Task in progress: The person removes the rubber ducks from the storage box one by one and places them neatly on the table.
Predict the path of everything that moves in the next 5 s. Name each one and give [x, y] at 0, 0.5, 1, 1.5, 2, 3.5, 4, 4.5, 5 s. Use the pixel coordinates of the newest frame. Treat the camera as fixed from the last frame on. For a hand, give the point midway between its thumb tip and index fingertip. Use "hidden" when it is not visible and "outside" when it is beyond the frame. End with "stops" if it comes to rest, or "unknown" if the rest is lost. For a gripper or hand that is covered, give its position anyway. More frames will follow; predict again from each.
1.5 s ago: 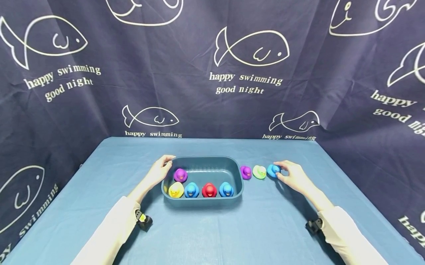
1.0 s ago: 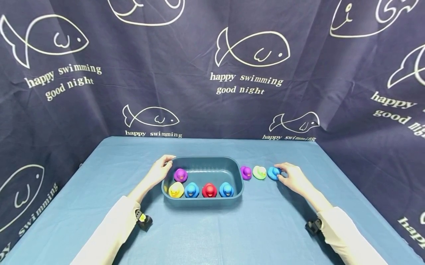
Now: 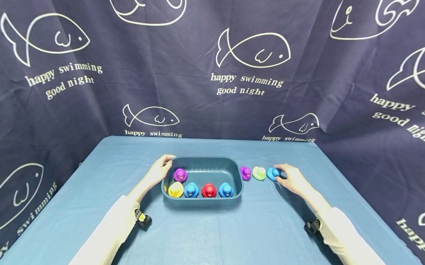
right hand: [280, 172] [277, 167] [266, 163] [253, 163] [240, 167] [207, 176] [198, 177] [191, 173] [186, 172]

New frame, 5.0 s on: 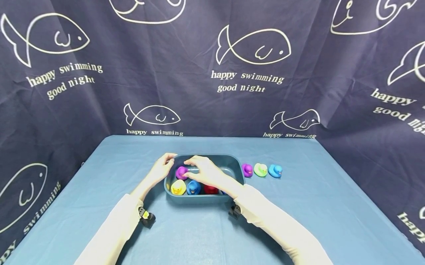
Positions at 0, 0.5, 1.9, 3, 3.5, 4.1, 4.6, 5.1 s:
purple rubber duck: [182, 173] [182, 173] [189, 176] [191, 176] [192, 169] [194, 168] [197, 169] [203, 171]
right hand: [188, 170] [185, 174] [190, 175] [192, 176] [191, 169] [193, 168] [198, 168] [205, 171]

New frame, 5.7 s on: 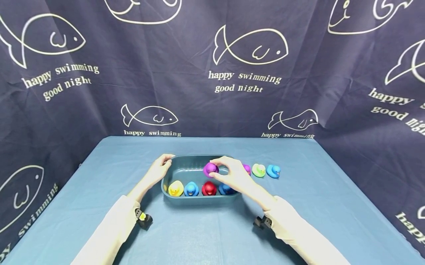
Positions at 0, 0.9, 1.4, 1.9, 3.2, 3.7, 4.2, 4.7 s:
purple rubber duck: [211, 170] [226, 166] [232, 167] [238, 168] [253, 168] [261, 168] [266, 166] [273, 165]
right hand: [213, 170] [230, 166] [237, 167] [243, 167] [261, 166] [268, 166] [274, 165] [280, 164]

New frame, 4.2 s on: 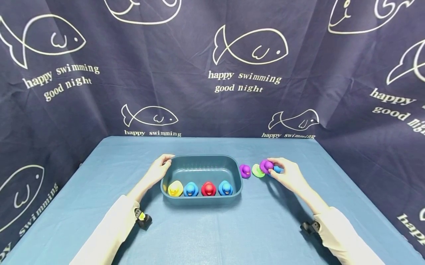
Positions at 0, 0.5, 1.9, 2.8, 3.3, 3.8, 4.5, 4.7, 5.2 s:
purple rubber duck: [266, 166] [272, 166] [287, 166] [289, 171] stops
right hand: [274, 166] [280, 164] [294, 165] [296, 168] [296, 170] [296, 171] [290, 166] [284, 167] [272, 169]

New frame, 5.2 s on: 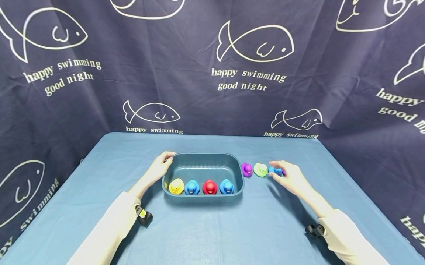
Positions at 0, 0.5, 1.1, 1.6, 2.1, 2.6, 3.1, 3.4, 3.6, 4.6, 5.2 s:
right hand: [274, 169] [264, 173] [251, 175] [239, 177] [232, 177] [228, 183] [229, 187] [230, 190] [230, 189] [227, 186] [229, 183]

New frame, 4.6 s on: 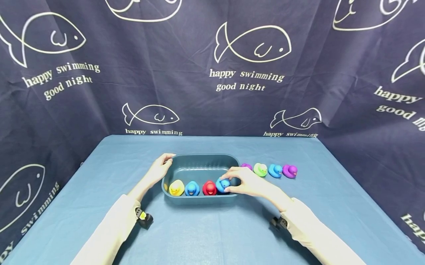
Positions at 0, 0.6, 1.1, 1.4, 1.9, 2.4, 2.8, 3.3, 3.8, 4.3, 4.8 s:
blue rubber duck: [223, 185] [225, 182] [228, 180] [231, 179] [236, 178] [241, 176] [245, 176] [251, 177] [250, 182] [250, 186] [250, 187]
right hand: [227, 187] [229, 183] [232, 180] [235, 180] [240, 178] [246, 178] [251, 178] [258, 179] [256, 184] [256, 186] [256, 188]

